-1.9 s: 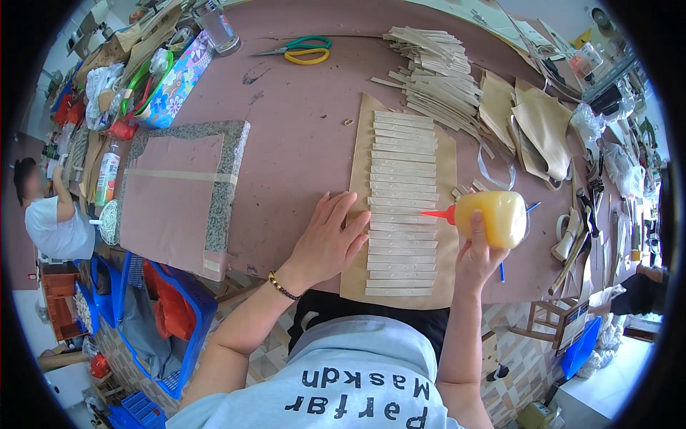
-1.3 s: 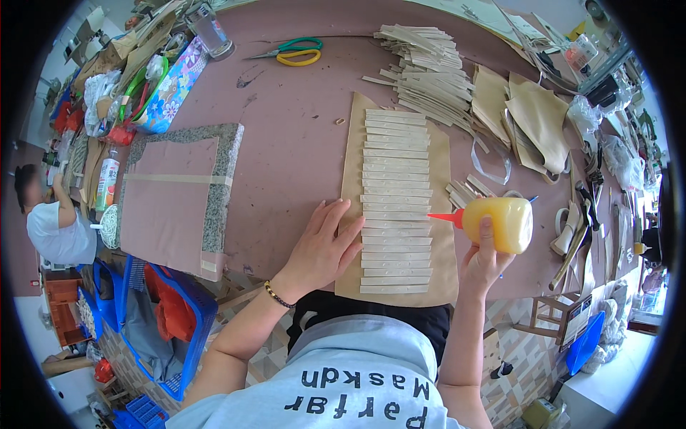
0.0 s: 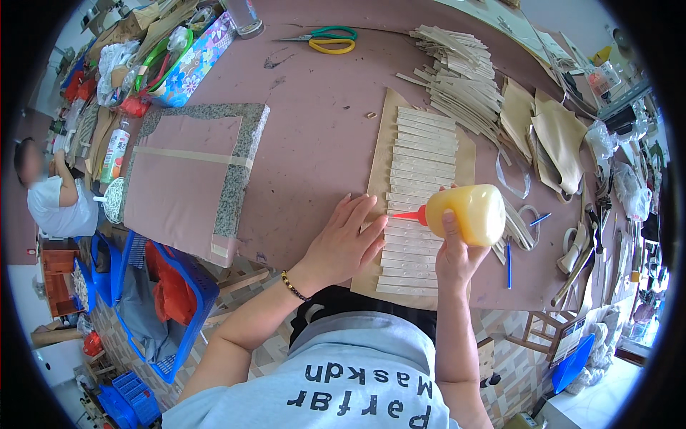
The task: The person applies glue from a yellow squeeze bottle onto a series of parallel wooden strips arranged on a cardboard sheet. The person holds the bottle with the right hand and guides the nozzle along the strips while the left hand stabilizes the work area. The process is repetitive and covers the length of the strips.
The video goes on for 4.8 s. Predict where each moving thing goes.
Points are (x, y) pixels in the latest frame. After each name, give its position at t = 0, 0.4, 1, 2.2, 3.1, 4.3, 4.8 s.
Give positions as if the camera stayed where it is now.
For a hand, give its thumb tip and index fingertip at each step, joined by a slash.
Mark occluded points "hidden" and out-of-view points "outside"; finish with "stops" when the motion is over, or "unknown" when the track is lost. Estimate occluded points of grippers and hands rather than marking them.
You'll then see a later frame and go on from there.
yellow glue squeeze bottle with red nozzle: (463, 214) (477, 220) (470, 219) (515, 236) (515, 249) (461, 222) (462, 225)
right hand: (444, 212)/(469, 191) (462, 216)/(485, 197) (453, 216)/(478, 198) (508, 228)/(519, 215) (508, 242)/(524, 228) (443, 220)/(465, 198) (444, 223)/(467, 200)

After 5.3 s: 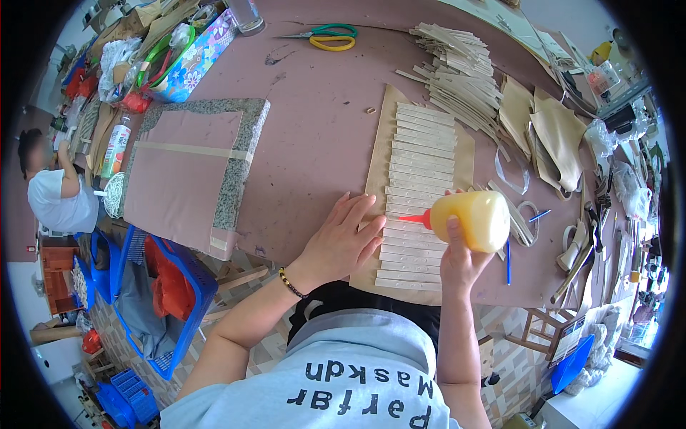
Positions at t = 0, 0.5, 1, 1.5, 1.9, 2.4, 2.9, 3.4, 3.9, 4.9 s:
yellow glue squeeze bottle with red nozzle: (468, 220) (508, 239) (495, 233) (487, 228) (470, 222) (516, 251) (503, 246) (467, 233) (454, 229) (493, 244)
right hand: (449, 216)/(473, 196) (495, 232)/(514, 217) (480, 228)/(500, 212) (472, 223)/(493, 207) (454, 217)/(473, 201) (510, 244)/(525, 228) (492, 241)/(512, 225) (447, 230)/(471, 207) (434, 227)/(458, 203) (477, 239)/(503, 220)

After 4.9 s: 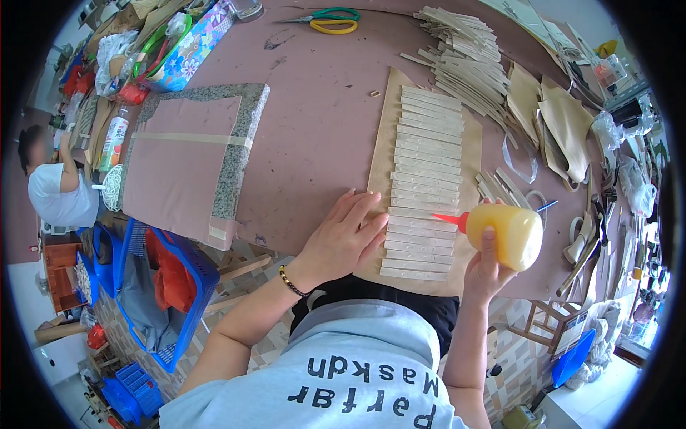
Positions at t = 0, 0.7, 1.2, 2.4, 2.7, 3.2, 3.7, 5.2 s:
yellow glue squeeze bottle with red nozzle: (502, 234) (494, 229) (509, 240) (505, 238) (491, 233) (486, 234) (528, 262) (480, 245)
right hand: (486, 228)/(511, 209) (476, 223)/(502, 205) (494, 232)/(520, 217) (489, 229)/(514, 213) (473, 225)/(498, 208) (467, 229)/(495, 209) (520, 260)/(542, 237) (458, 243)/(488, 214)

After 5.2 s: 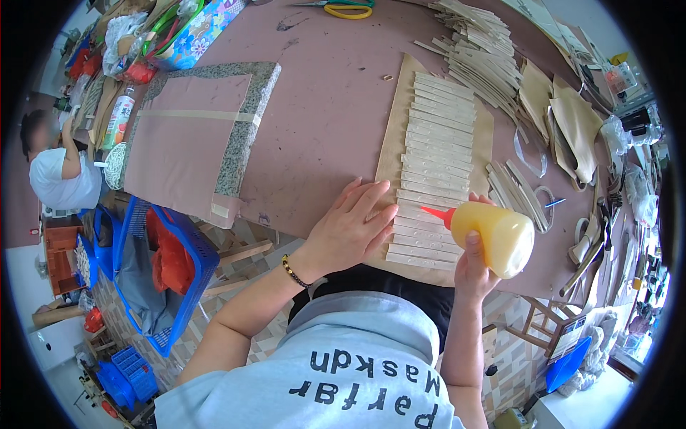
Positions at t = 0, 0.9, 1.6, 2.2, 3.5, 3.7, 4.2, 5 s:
yellow glue squeeze bottle with red nozzle: (490, 235) (499, 244) (506, 240) (510, 248) (475, 241) (498, 249) (518, 259) (477, 238)
right hand: (468, 231)/(498, 204) (480, 237)/(509, 214) (487, 233)/(511, 211) (488, 239)/(516, 220) (445, 239)/(482, 209) (474, 243)/(506, 220) (502, 250)/(527, 231) (449, 233)/(481, 208)

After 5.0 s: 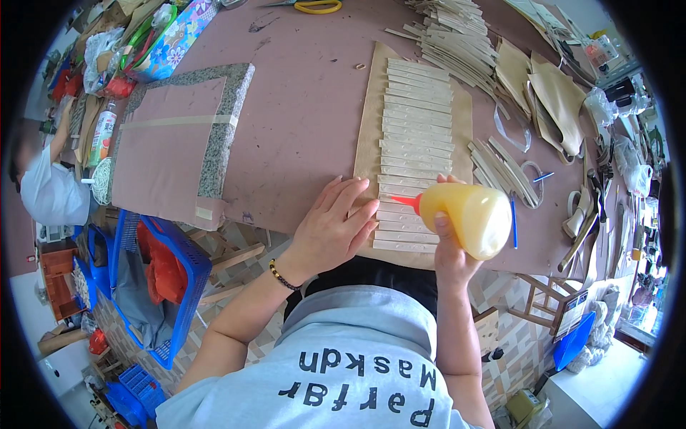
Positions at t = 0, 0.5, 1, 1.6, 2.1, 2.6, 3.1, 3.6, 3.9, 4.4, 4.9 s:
yellow glue squeeze bottle with red nozzle: (464, 217) (475, 221) (503, 229) (511, 237) (516, 244) (500, 238) (469, 224) (456, 222) (464, 228) stops
right hand: (435, 214)/(465, 186) (447, 217)/(477, 189) (482, 221)/(508, 199) (498, 231)/(520, 210) (502, 239)/(527, 217) (482, 232)/(507, 208) (439, 223)/(471, 190) (421, 224)/(452, 189) (429, 228)/(461, 193) (432, 229)/(466, 193) (433, 230)/(473, 195)

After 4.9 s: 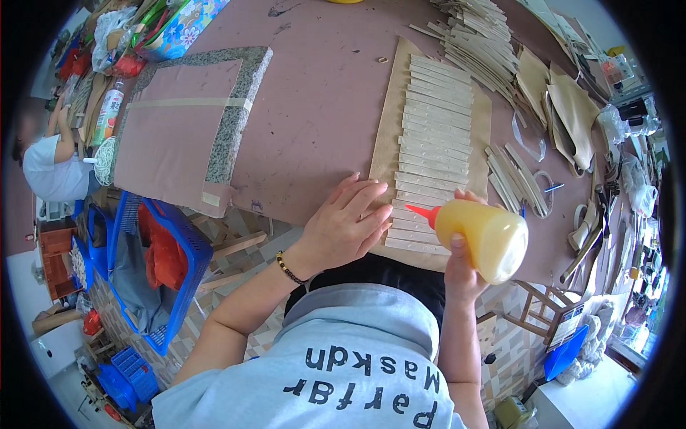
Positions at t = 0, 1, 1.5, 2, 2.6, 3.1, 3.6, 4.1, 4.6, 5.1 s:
yellow glue squeeze bottle with red nozzle: (480, 236) (512, 251) (506, 245) (490, 239) (517, 244) (528, 250) (512, 242) (508, 243) (510, 258) (470, 246)
right hand: (450, 233)/(490, 201) (490, 242)/(520, 218) (487, 238)/(514, 214) (466, 233)/(504, 208) (492, 237)/(532, 214) (509, 246)/(549, 215) (495, 236)/(520, 209) (490, 239)/(516, 210) (489, 261)/(527, 222) (435, 249)/(480, 210)

